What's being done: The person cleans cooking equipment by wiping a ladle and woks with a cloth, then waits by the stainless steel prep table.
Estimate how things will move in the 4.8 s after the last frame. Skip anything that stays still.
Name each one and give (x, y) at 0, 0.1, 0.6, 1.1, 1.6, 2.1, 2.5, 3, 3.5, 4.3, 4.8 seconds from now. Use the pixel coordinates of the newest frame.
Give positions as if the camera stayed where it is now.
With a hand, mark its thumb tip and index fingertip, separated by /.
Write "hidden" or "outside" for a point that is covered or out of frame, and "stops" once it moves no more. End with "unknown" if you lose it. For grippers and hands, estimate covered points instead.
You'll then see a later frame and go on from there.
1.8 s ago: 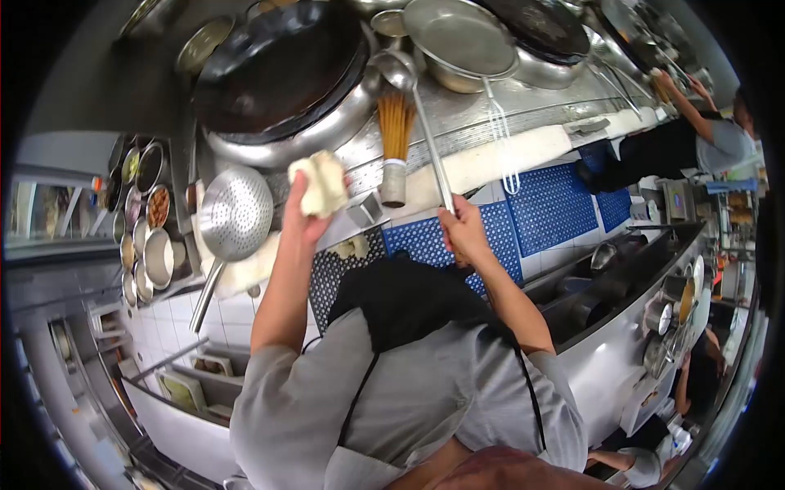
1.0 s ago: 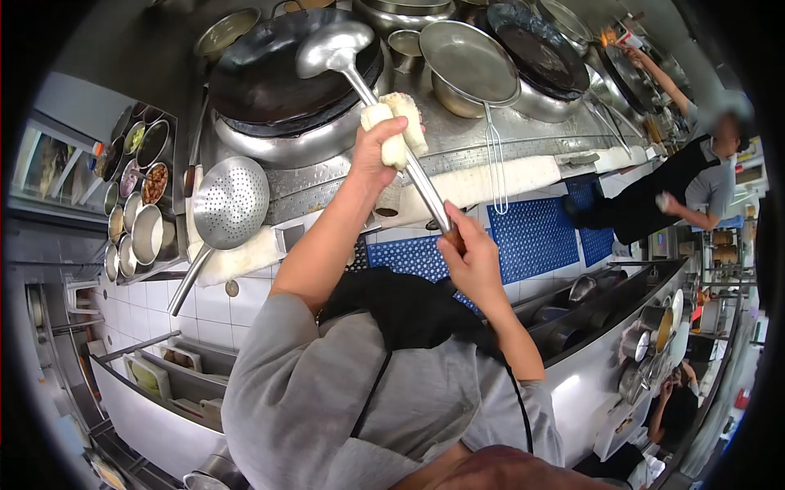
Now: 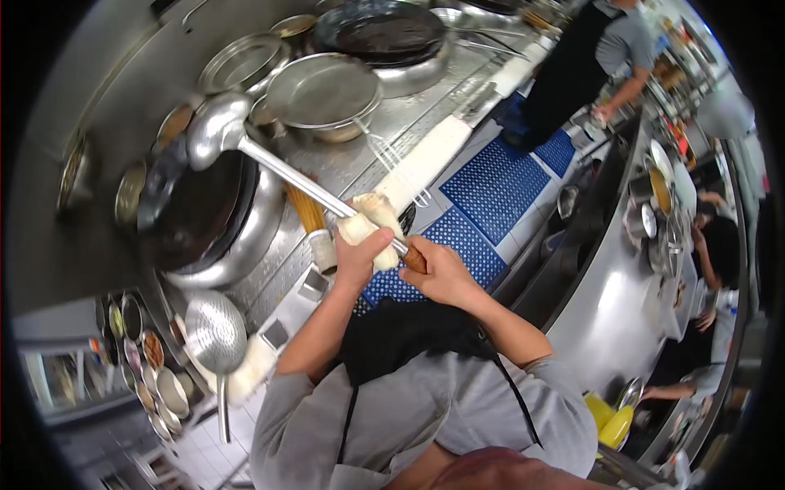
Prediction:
steel ladle with wooden handle: (298, 181) (318, 173) (468, 121) (546, 94) (518, 75) (489, 93) (446, 108) (451, 116) (503, 79) (502, 59) (503, 58)
folded cream cloth: (370, 227) (381, 223) (470, 186) (473, 144) (404, 127) (413, 160) (413, 170) (375, 184) (405, 170) (402, 180) (422, 112)
left hand: (385, 229)/(371, 200) (402, 226)/(386, 198) (487, 199)/(473, 168) (485, 139)/(470, 129) (414, 114)/(390, 121) (401, 141)/(401, 152) (403, 150)/(400, 160) (367, 163)/(364, 173) (397, 151)/(395, 157) (386, 163)/(380, 167) (421, 100)/(408, 100)
right hand: (398, 272)/(408, 257) (410, 270)/(417, 251) (491, 222)/(489, 216) (545, 137)/(542, 135) (542, 116)/(537, 111) (556, 114)/(539, 100) (508, 129)/(491, 115) (520, 140)/(505, 122) (537, 128)/(529, 111) (500, 85)/(498, 82) (503, 80)/(502, 79)

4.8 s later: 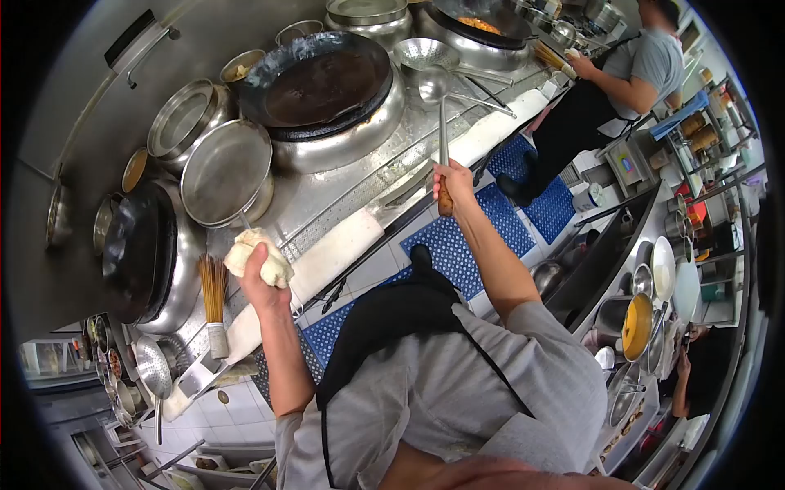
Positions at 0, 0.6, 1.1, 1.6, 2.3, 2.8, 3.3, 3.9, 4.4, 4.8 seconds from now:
steel ladle with wooden handle: (443, 132) (437, 128) (437, 100) (360, 8) (318, 2) (317, 2) outside (287, 14) (266, 21) (255, 26)
folded cream cloth: (260, 257) (275, 240) (307, 192) (340, 120) (341, 123) (335, 117) (327, 131) (315, 162) (303, 167) (298, 171)
black wok: (316, 83) (316, 83) (316, 83) (316, 83) (316, 84) (317, 80) (316, 82) (302, 99) (293, 101) (288, 104)
left hand: (256, 245)/(251, 238) (276, 227)/(270, 215) (304, 174)/(309, 174) (330, 104)/(340, 107) (335, 111)/(336, 114) (331, 107)/(332, 108) (322, 119)/(323, 121) (306, 148)/(308, 149) (293, 153)/(296, 156) (287, 157)/(291, 160)
right hand: (434, 166)/(435, 165) (425, 161)/(425, 160) (441, 149)/(438, 139) (377, 26)/(379, 27) (339, 3)/(344, 1) outside outside (320, 3)/outside (304, 6)/outside (291, 11)/(291, 4)

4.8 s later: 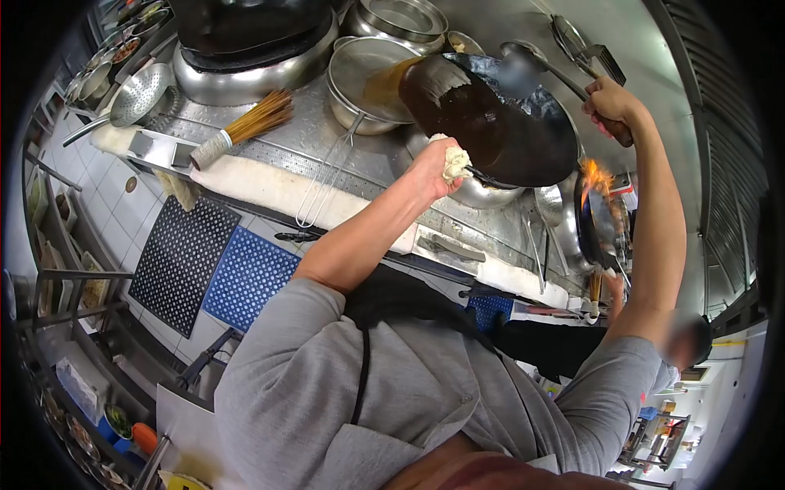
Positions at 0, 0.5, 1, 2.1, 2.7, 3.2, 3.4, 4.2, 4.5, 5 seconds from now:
steel ladle with wooden handle: (564, 80) (560, 73) (560, 67) hidden (580, 83) (586, 148) (587, 151) (590, 157) (561, 185) (522, 152)
folded cream cloth: (453, 159) (451, 157) (453, 156) (449, 147) (464, 175) (479, 166) (477, 159) (481, 165) (437, 159) (328, 181)
black wok: (489, 120) (489, 117) (493, 112) (497, 72) (504, 112) (496, 126) (495, 127) (488, 124) stops
left hand: (461, 144)/(461, 150) (457, 142)/(457, 147) (457, 140)/(457, 145) (455, 132)/(471, 144) (469, 164)/(473, 169) (487, 157)/(484, 159) (484, 151)/(482, 153) (489, 140)/(486, 156) (446, 149)/(446, 150) (332, 154)/(330, 159)
right hand: (586, 107)/(590, 105) (584, 102)/(591, 99) (585, 94)/(588, 96) (552, 27)/(553, 26) (589, 122)/(594, 112) (574, 175)/(573, 174) (574, 165)/(572, 166) (601, 165)/(601, 168) (575, 200)/(560, 193) (530, 162)/(534, 173)

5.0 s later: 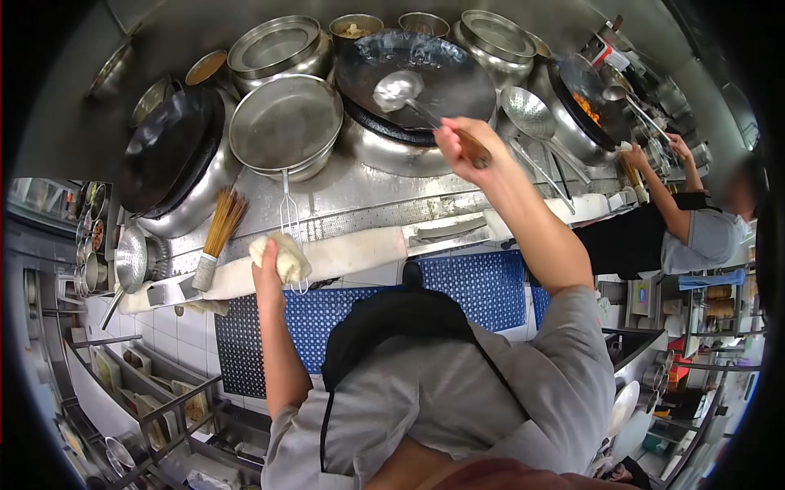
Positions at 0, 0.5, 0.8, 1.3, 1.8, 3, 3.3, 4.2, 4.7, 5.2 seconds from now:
steel ladle with wooden handle: (427, 115) (470, 61) (493, 115) (462, 145) (466, 139) (476, 143) (454, 139) (274, 189) (253, 246) (227, 273)
folded cream cloth: (283, 258) (292, 269) (291, 271) (289, 263) (246, 207) (281, 234) (304, 265) (212, 280) (174, 279) (173, 283)
mesh strainer with wire handle: (286, 122) (286, 122) (286, 122) (285, 121) (251, 64) (281, 75) (278, 123) (281, 132) stops
left hand: (269, 239)/(277, 237) (278, 251)/(291, 249) (272, 257)/(295, 250) (289, 257)/(288, 243) (259, 197)/(251, 186) (289, 225)/(281, 215) (300, 260)/(298, 245) (200, 275)/(210, 266) (167, 291)/(159, 274) (169, 301)/(154, 274)
right hand: (443, 118)/(454, 127) (478, 87)/(482, 91) (508, 167)/(506, 151) (478, 214)/(483, 187) (489, 207)/(490, 181) (466, 208)/(480, 183) (443, 208)/(457, 180) (255, 285)/(269, 249) (245, 311)/(252, 289) (218, 312)/(226, 295)

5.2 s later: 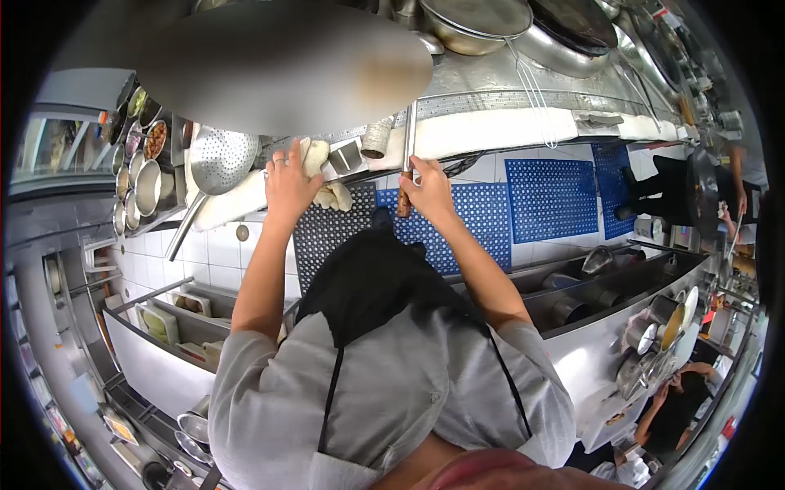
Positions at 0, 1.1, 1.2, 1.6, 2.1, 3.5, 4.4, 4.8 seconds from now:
steel ladle with wooden handle: (410, 135) (413, 117) stops
left hand: (317, 176)/(296, 141) (334, 238)/(351, 247) (344, 247)/(360, 256) (387, 290)/(394, 299) (409, 334)/(410, 330) (382, 242)/(384, 241) (382, 262)/(386, 257) (389, 258)/(390, 252)
right hand: (404, 180)/(413, 159) (420, 241)/(423, 236) (431, 286)/(436, 284) (461, 352)/(452, 354) (472, 367)/(459, 371) stops

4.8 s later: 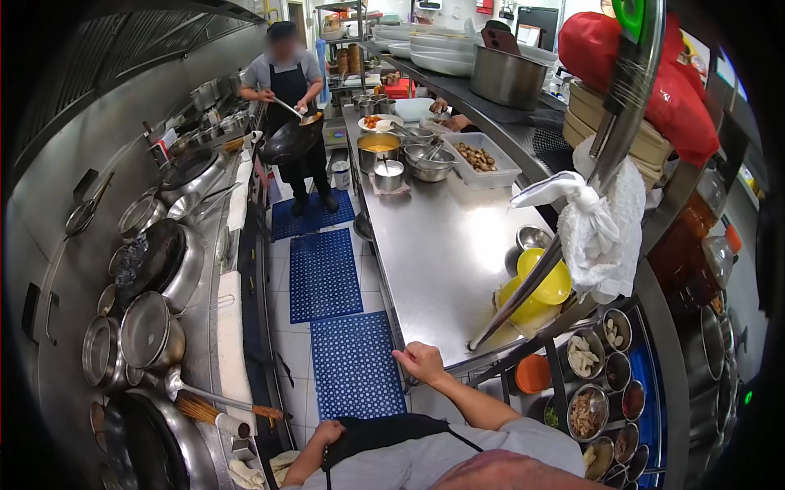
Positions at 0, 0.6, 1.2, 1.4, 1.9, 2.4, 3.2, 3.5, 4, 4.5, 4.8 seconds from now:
folded cream cloth: (245, 475) (245, 475) (245, 475) (245, 475) (245, 475) (245, 475) (245, 475) (245, 475) (243, 469) (220, 480) outside
left hand: (344, 428)/(342, 427) (335, 435)/(337, 436) (335, 435)/(336, 436) (335, 435)/(335, 436) (333, 435)/(332, 437) (334, 433)/(334, 434) (346, 430)/(343, 433) (284, 453)/(284, 460) (243, 472)/(222, 472) (211, 489)/(203, 472) (181, 489)/(168, 484)
right hand: (395, 353)/(410, 359) (395, 353)/(411, 358) (396, 353)/(410, 358) (396, 353)/(410, 358) (396, 353)/(410, 358) (394, 354)/(409, 358) (393, 350)/(409, 357) (323, 394)/(328, 393) (267, 388)/(269, 393) (306, 403)/(310, 411) (323, 400)/(328, 396)

